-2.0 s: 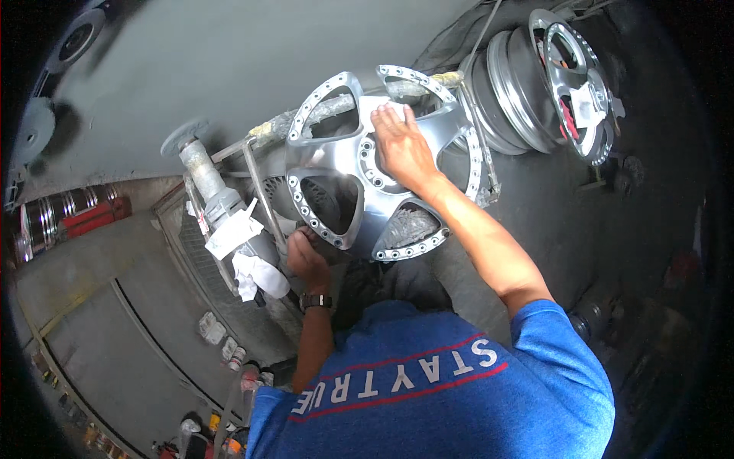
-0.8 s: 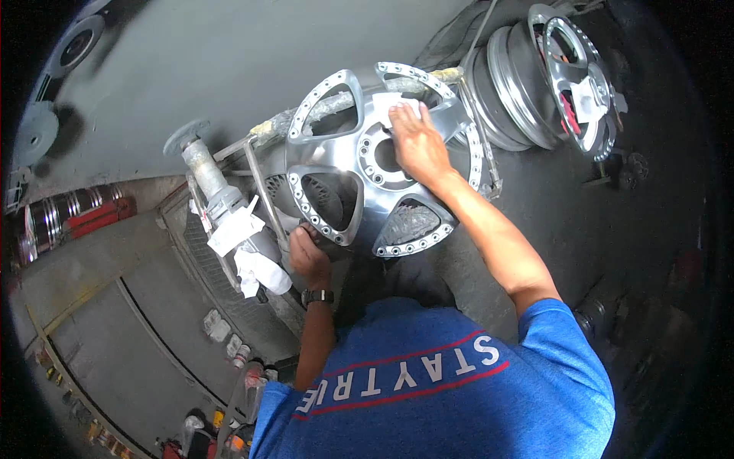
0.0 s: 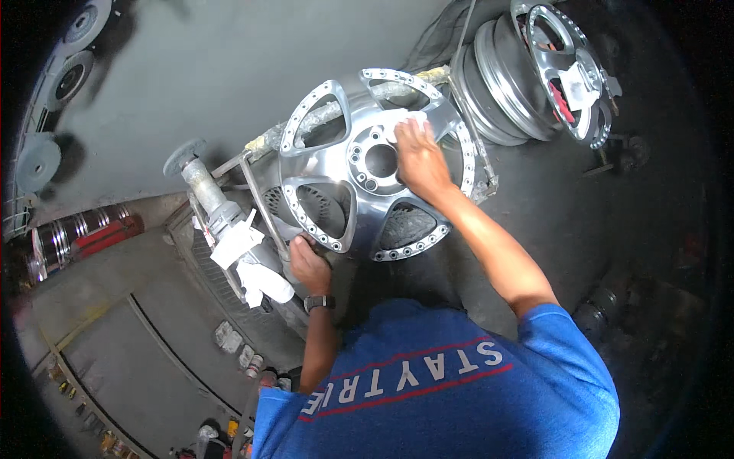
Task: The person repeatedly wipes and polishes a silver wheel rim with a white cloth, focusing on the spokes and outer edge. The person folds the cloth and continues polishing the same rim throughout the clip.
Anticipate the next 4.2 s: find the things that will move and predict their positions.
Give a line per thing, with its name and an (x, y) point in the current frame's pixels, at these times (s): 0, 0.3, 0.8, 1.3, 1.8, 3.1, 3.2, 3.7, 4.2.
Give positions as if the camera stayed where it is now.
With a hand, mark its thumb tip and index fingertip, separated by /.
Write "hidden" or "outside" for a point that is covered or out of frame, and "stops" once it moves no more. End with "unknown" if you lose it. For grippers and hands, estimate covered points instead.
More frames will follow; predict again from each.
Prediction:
white polishing cloth: (405, 123) (383, 119) (426, 160) (412, 118) (425, 110) (371, 77) (337, 87) (403, 82) (426, 114)
left hand: (298, 240)/(308, 243) (295, 238)/(303, 241) (297, 238)/(303, 241) (296, 236)/(301, 240) (293, 237)/(292, 239) (294, 246)/(302, 253) (295, 245)/(302, 251) (294, 243)/(300, 248) (293, 242)/(296, 246)
right hand: (402, 152)/(397, 128) (375, 149)/(369, 125) (422, 187)/(416, 165) (401, 148)/(399, 125) (429, 133)/(426, 116) (379, 85)/(379, 85) (350, 87)/(348, 87) (420, 92)/(408, 83) (426, 140)/(426, 119)

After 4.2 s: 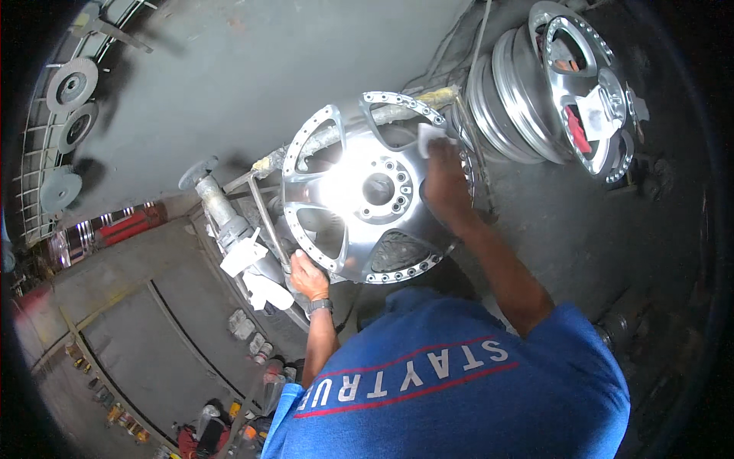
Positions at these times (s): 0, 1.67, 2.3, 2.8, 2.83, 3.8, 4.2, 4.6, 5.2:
white polishing cloth: (430, 139) (406, 151) (395, 148) (405, 151) (407, 153) (407, 144) (440, 128) (448, 128) (425, 101)
right hand: (429, 166)/(430, 144) (405, 179)/(396, 158) (412, 174)/(394, 157) (414, 176)/(401, 157) (420, 173)/(407, 155) (406, 174)/(404, 151) (444, 140)/(441, 130) (452, 131)/(451, 133) (434, 110)/(435, 111)

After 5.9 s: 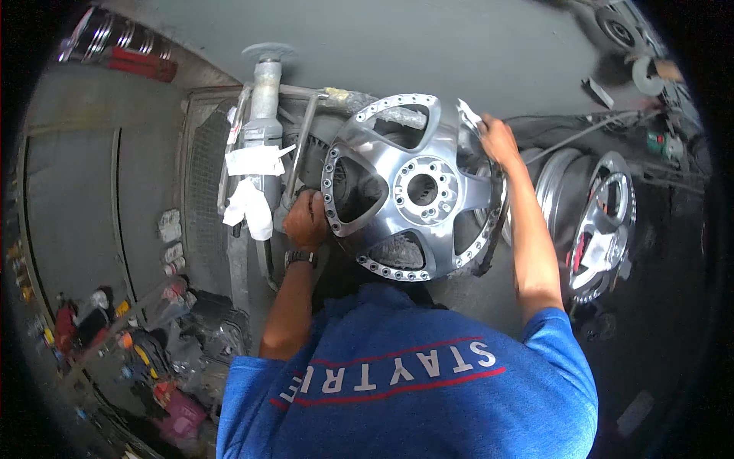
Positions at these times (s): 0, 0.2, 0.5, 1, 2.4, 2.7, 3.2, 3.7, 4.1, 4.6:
white polishing cloth: (469, 115) (503, 185) (489, 239) (501, 174) (463, 125) (461, 143) (449, 142) (449, 139) (469, 119) (445, 151)
left hand: (317, 194)/(315, 193) (318, 184)/(317, 180) (352, 107)/(347, 125) (309, 160)/(316, 177) (309, 201)/(317, 202) (310, 202)/(320, 203) (313, 204)/(322, 206) (313, 205)/(322, 206) (312, 207)/(320, 210) (310, 206)/(317, 211)
right hand: (480, 124)/(478, 122) (504, 192)/(504, 192) (487, 243)/(481, 241) (502, 180)/(500, 179) (462, 147)/(468, 131) (451, 172)/(459, 147) (438, 172)/(445, 144) (442, 169)/(448, 144) (472, 135)/(475, 126) (442, 181)/(450, 152)

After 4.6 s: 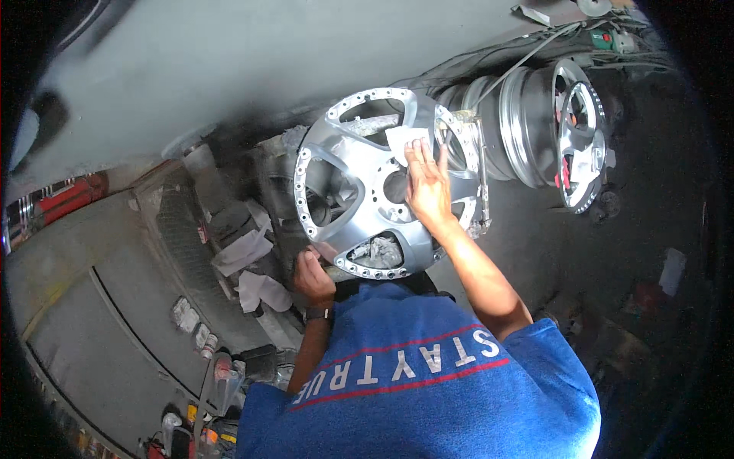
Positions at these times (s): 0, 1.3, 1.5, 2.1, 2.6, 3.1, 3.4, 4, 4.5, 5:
white polishing cloth: (406, 142) (509, 270) (511, 276) (495, 318) (474, 304) (463, 183) (442, 201) (442, 178) (444, 177) (413, 144)
left hand: (308, 253)/(315, 251) (498, 289)/(508, 284) (506, 326)/(516, 317) (498, 315)/(496, 301) (467, 306)/(469, 290) (301, 254)/(305, 245) (293, 246)/(297, 240) (295, 244)/(297, 237) (299, 252)/(299, 245) (307, 252)/(306, 245)
right hand: (415, 171)/(412, 142) (530, 266)/(511, 246) (523, 283)/(516, 264) (505, 318)/(503, 306) (474, 304)/(471, 292) (461, 198)/(468, 178) (426, 211)/(436, 186) (432, 193)/(440, 168) (427, 187)/(431, 161) (404, 160)/(410, 132)

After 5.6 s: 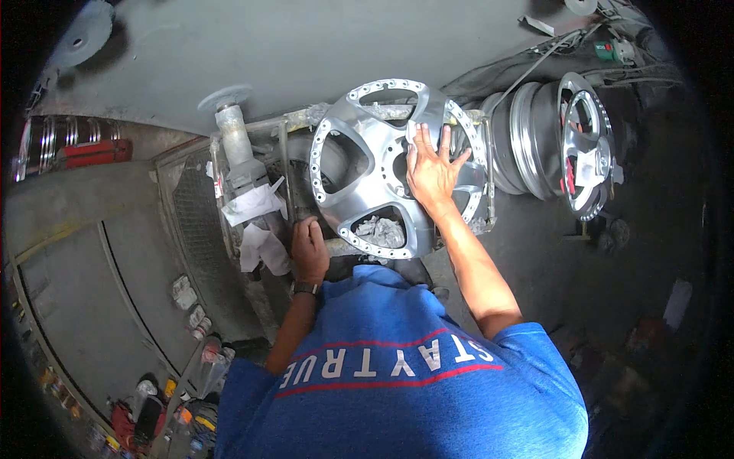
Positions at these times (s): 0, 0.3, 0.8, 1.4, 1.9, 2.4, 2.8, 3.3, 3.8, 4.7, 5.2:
white polishing cloth: (416, 135) (414, 136) (378, 148) (421, 120) (436, 129) (426, 132) (425, 136) (393, 82) (410, 82) (428, 87) (429, 94)
right hand: (411, 149)/(418, 126) (405, 153)/(414, 129) (377, 164)/(381, 137) (422, 133)/(427, 113) (441, 141)/(443, 123) (415, 145)/(421, 128) (415, 149)/(421, 131) (395, 89)/(398, 89) (416, 89)/(419, 93) (433, 101)/(429, 93) (434, 111)/(429, 96)

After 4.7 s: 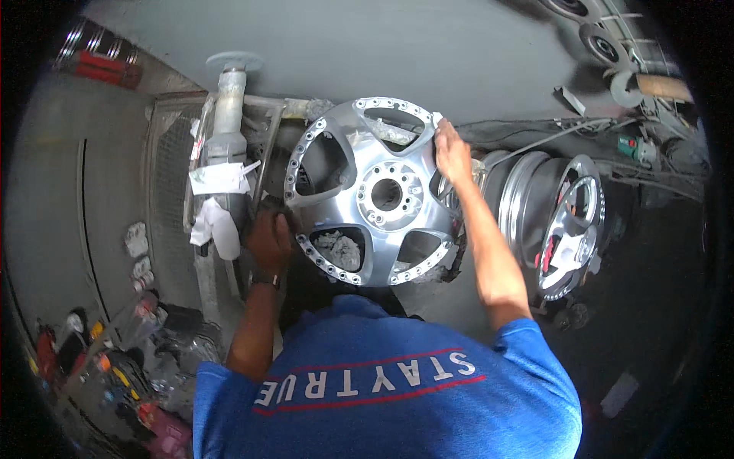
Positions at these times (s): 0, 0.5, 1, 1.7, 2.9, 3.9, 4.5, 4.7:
white polishing cloth: (437, 120) (435, 127) (405, 154) (403, 158) (389, 158) (369, 159) (433, 120) (433, 118)
right hand: (438, 135)/(436, 127) (434, 145)/(435, 129) (406, 175)/(406, 153) (390, 178)/(397, 156) (374, 181)/(380, 158) (360, 187)/(361, 160) (428, 132)/(429, 122) (432, 124)/(431, 122)

